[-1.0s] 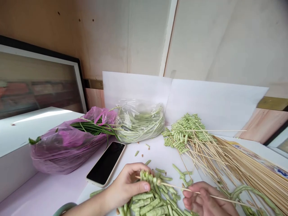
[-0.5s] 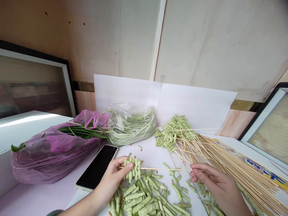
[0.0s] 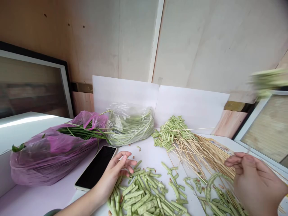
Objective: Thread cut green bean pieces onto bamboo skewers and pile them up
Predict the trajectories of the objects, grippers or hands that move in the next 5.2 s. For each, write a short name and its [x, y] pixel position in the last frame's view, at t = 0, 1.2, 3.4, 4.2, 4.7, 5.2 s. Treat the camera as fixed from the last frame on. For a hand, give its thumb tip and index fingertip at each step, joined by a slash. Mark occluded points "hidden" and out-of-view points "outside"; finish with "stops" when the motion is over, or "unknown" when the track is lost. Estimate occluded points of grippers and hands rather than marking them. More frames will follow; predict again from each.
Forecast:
tan bamboo skewer: hidden hidden [219, 174] [173, 195] [173, 196] [173, 197]
left hand: [129, 154]/[132, 156] [135, 164]/[132, 161] [151, 183]/[152, 185] [139, 170]/[141, 165] [141, 170]/[140, 165] [143, 176]/[140, 171]
right hand: [240, 155]/[233, 157] [211, 152]/[211, 150] [237, 171]/[203, 165] [204, 214]/outside unknown

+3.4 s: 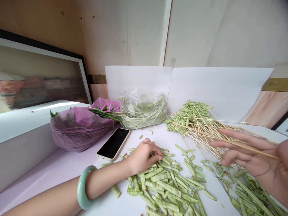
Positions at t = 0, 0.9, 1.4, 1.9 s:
tan bamboo skewer: [250, 148] [188, 162] [188, 163] [187, 165]
left hand: [164, 157]/[165, 159] [151, 142]/[153, 139] [152, 141]/[152, 139] [155, 146]/[152, 143]
right hand: [279, 142]/[226, 140] [226, 178]/[207, 185] unknown

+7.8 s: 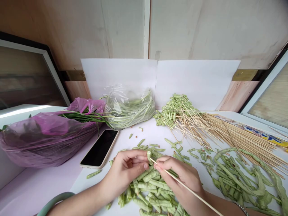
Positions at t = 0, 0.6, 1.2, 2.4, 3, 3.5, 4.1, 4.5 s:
pale bamboo skewer: [187, 188] [189, 189] [177, 179] [205, 148] [201, 153] [199, 156] [191, 162] [191, 167]
cut green bean piece: [150, 157] [155, 161] [141, 146] [162, 140] [159, 147] [159, 151] [155, 150] [154, 152]
cut green bean piece: hidden hidden hidden hidden [139, 151] [138, 154] [135, 144] [136, 145]
left hand: [153, 165]/[154, 156] [155, 172]/[159, 159] [145, 150]/[145, 148] [134, 152]/[141, 146] [134, 156]/[140, 154] [137, 153]/[140, 155] [138, 141]/[134, 144] [139, 142]/[135, 142]
right hand: [160, 166]/[161, 174] [159, 167]/[159, 173] [172, 176]/[165, 164] [191, 135]/[185, 152] [184, 141]/[182, 160] [184, 145]/[183, 163] [193, 158]/[187, 176] [192, 163]/[185, 177]

